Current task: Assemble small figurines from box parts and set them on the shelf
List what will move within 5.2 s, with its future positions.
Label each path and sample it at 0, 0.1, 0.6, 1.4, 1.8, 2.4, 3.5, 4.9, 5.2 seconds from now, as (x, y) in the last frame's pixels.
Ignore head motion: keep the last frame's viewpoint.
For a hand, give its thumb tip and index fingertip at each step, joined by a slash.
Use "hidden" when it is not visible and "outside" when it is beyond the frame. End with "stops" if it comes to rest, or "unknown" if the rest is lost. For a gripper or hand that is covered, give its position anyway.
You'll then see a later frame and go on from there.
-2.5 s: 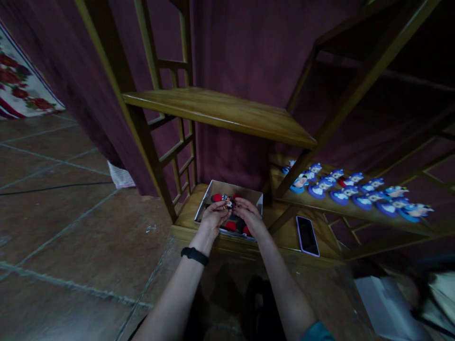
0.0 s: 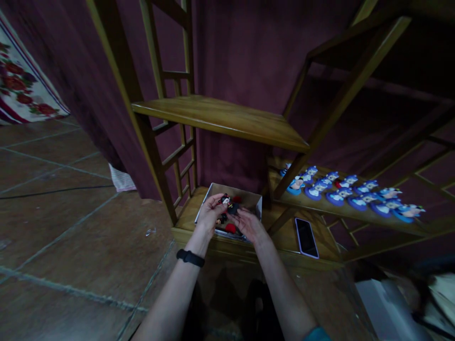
black and red figurine with hair buns: (226, 202) (227, 202) (229, 202) (229, 202) (227, 203) (232, 206) (230, 205) (244, 206) (244, 206)
left hand: (229, 206)/(224, 196) (229, 206)/(225, 196) (232, 205)/(228, 197) (233, 207)/(228, 197) (232, 207)/(225, 199) (237, 210)/(232, 202) (234, 212)/(231, 196) (236, 210)/(235, 210) (235, 209)/(235, 209)

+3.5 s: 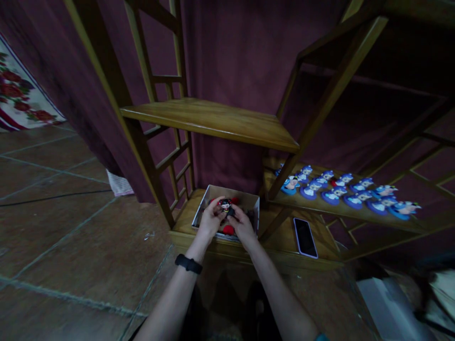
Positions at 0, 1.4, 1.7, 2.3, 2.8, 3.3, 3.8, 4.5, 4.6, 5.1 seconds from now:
black and red figurine with hair buns: (225, 207) (240, 208) (240, 208) (238, 209) (240, 210) (240, 211) (232, 209) (234, 210) (234, 210) (236, 223)
dark round figurine base: (230, 212) (230, 213) (230, 213) (230, 215) (231, 216) (231, 217) (229, 218) (233, 218) (232, 218) (236, 239)
left hand: (229, 214)/(226, 198) (231, 212)/(231, 212) (231, 211)/(231, 211) (230, 212)/(229, 214) (231, 214)/(231, 214) (233, 214)/(232, 214) (228, 215)/(227, 213) (233, 219)/(230, 209) (234, 222)/(230, 210) (241, 248)/(235, 224)
right hand: (228, 217)/(229, 204) (236, 212)/(239, 206) (234, 211)/(238, 206) (235, 213)/(237, 208) (235, 214)/(238, 207) (235, 214)/(238, 207) (234, 218)/(236, 206) (233, 223)/(235, 208) (232, 224)/(235, 209) (244, 251)/(244, 227)

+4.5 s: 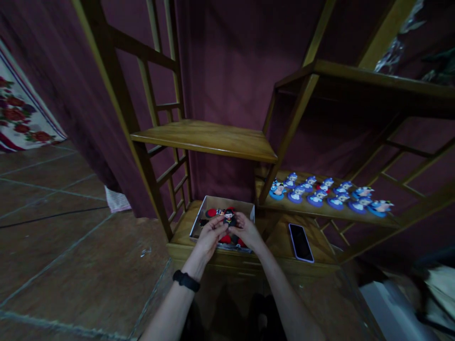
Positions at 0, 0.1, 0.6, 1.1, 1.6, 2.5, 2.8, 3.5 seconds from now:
black and red figurine with hair buns: (229, 218) (229, 217) (229, 227) (235, 240) (231, 250) (227, 274) (222, 276) (207, 259)
dark round figurine base: (228, 225) (228, 225) (229, 240) (235, 260) (231, 281) (219, 314) (217, 310) (226, 284)
left hand: (228, 226)/(226, 217) (229, 229)/(226, 217) (234, 247)/(229, 228) (240, 278)/(234, 241) (244, 315)/(232, 238) outside/(227, 261) outside/(223, 268) (215, 314)/(217, 258)
right hand: (229, 230)/(230, 216) (228, 231)/(230, 216) (236, 250)/(236, 230) (247, 284)/(243, 249) (249, 316)/(244, 262) (237, 321)/(229, 278) (229, 316)/(230, 278) (240, 337)/(241, 258)

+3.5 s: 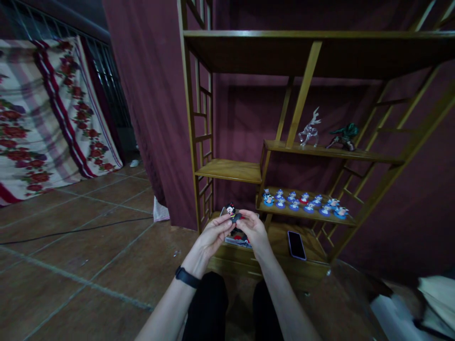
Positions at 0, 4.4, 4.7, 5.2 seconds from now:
black and red figurine with hair buns: (231, 211) hidden (253, 165) (253, 165)
dark round figurine base: (236, 218) hidden (252, 171) (253, 171)

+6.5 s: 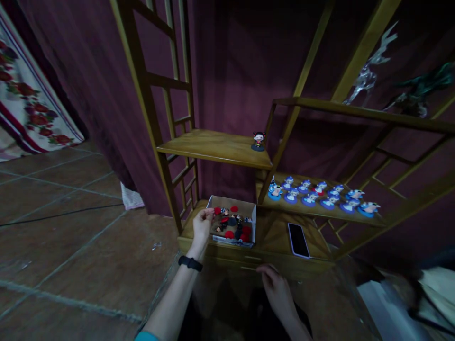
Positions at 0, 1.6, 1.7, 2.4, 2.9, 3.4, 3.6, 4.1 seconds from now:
dark round figurine base: hidden (232, 220) (230, 219) (211, 213) stops
small black-haired figurine: (219, 230) (219, 230) (219, 230) (219, 230) (219, 230) (237, 222) (236, 220) (234, 219)
left hand: (214, 215)/(213, 212) (226, 219)/(225, 218) (227, 221)/(226, 218) (211, 215)/(209, 212) stops
right hand: (266, 276)/(256, 272) (231, 225)/(232, 215) (229, 226)/(230, 215) (244, 224)/(242, 214) (226, 234)/(220, 229) (242, 223)/(237, 221) (240, 220)/(238, 216) (234, 224)/(233, 218)

